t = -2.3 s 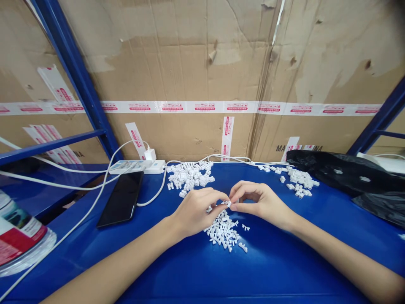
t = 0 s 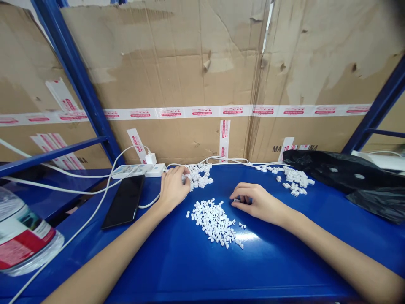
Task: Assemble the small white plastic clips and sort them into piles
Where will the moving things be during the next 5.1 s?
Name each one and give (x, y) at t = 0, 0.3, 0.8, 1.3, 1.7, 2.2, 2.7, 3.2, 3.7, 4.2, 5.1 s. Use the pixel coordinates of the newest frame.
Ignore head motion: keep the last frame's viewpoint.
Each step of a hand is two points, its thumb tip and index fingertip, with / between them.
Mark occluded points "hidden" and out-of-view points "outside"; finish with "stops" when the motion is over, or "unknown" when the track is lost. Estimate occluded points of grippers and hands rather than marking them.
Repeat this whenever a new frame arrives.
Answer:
small white plastic clip: (237, 199) (236, 198) (229, 198) (229, 197) (229, 196) (228, 193) (226, 192) (224, 192) stops
left hand: (185, 178)/(189, 175) (187, 178)/(194, 176) (223, 202)/(224, 204) (221, 201)/(226, 204) (219, 194)/(223, 194) (222, 195)/(224, 195) (224, 195)/(221, 191) (224, 193)/(218, 189) (224, 194)/(216, 190) (224, 194)/(214, 192) (222, 192)/(212, 188)
right hand: (233, 203)/(231, 204) (233, 201)/(231, 199) (228, 202)/(226, 201) (227, 201)/(224, 200) (228, 199)/(224, 200) (226, 198)/(224, 199) (227, 196)/(219, 195) (224, 196)/(217, 196) (226, 195)/(217, 192) (224, 196)/(216, 191) (226, 199)/(215, 194)

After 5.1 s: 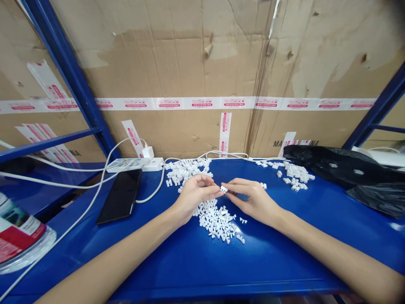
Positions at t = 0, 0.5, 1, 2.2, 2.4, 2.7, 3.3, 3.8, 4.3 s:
small white plastic clip: (223, 189) (224, 188) (224, 188) (212, 176) (215, 179) (218, 181) (224, 187) stops
tiny white plastic lever: hidden hidden (245, 221) (241, 215) (237, 207) (234, 192) (228, 189) hidden hidden
left hand: (223, 187)/(213, 183) (226, 191)/(224, 187) (223, 192)/(224, 189) (215, 178)/(208, 180) (219, 181)/(215, 179) (222, 187)/(221, 179) (227, 193)/(228, 188) stops
right hand: (227, 194)/(216, 189) (227, 193)/(218, 193) (228, 194)/(217, 184) (241, 223)/(248, 221) (239, 214)/(243, 213) (236, 194)/(236, 197) (235, 191)/(228, 193) stops

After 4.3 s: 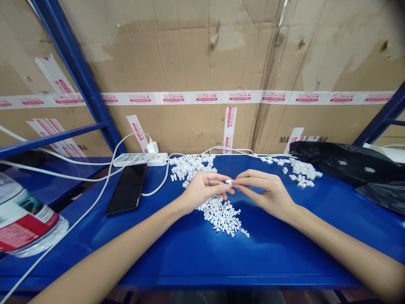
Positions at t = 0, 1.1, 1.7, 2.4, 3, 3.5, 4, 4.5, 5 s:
small white plastic clip: hidden hidden hidden hidden (249, 178) (236, 184) (234, 185) (230, 185) (230, 182)
left hand: (232, 188)/(234, 182) (232, 188)/(233, 182) (231, 189)/(232, 184) (216, 169)/(214, 166) (197, 168)/(196, 164) (217, 183)/(218, 187) (221, 186)/(226, 187) (222, 186)/(227, 186) (225, 175)/(229, 173)
right hand: (240, 186)/(231, 186) (240, 188)/(231, 190) (240, 189)/(230, 190) (250, 173)/(241, 170) (249, 178)/(247, 181) (236, 187)/(231, 185) (235, 188)/(230, 187) (231, 188)/(228, 188) (230, 184)/(227, 184)

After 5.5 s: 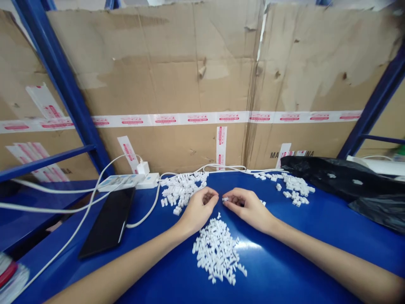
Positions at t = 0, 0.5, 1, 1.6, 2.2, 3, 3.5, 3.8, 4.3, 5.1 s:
small white plastic clip: (225, 199) (224, 197) (225, 201) (224, 205) (225, 207) (225, 209) (224, 209) (218, 203) (217, 202) (220, 204)
tiny white plastic lever: hidden hidden (216, 200) (222, 206) hidden hidden hidden hidden hidden hidden
left hand: (218, 197)/(220, 199) (223, 211)/(222, 213) (218, 200)/(219, 199) (221, 207)/(226, 206) (222, 208)/(226, 208) (222, 210)/(226, 210) (224, 213)/(228, 209) (221, 206)/(220, 203) (221, 204)/(218, 203) (224, 209)/(222, 202)
right hand: (225, 201)/(222, 200) (224, 198)/(222, 198) (225, 203)/(222, 202) (224, 209)/(222, 205) (224, 212)/(222, 208) (226, 213)/(220, 196) (227, 214)/(220, 196) (228, 212)/(221, 202) (225, 223)/(216, 224) (227, 213)/(225, 215)

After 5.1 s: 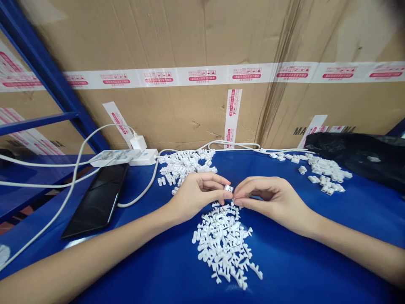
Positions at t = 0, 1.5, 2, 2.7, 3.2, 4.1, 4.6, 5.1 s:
left hand: (233, 196)/(231, 187) (236, 203)/(233, 192) (237, 205)/(233, 193) (233, 201)/(235, 193) (229, 196)/(234, 191) (224, 196)/(229, 192) (224, 196)/(230, 192) (228, 195)/(233, 186)
right hand: (238, 202)/(235, 203) (240, 197)/(232, 200) (241, 198)/(233, 201) (240, 198)/(234, 201) (239, 197)/(232, 195) (239, 200)/(231, 198) (240, 205)/(227, 200) (240, 203)/(227, 194)

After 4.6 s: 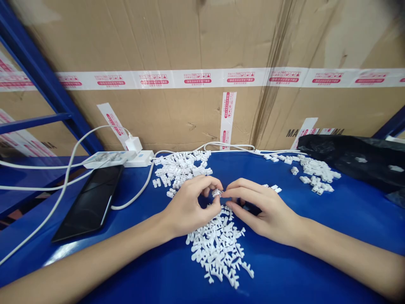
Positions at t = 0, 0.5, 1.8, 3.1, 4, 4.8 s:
left hand: (218, 197)/(223, 193) (221, 196)/(226, 187) (189, 167)/(193, 168) (191, 165)/(192, 166) (225, 203)/(228, 202) (220, 197)/(222, 203)
right hand: (233, 206)/(221, 201) (233, 204)/(221, 195) (253, 165)/(255, 155) (258, 150)/(259, 153) (237, 160)/(234, 162) (228, 170)/(223, 170)

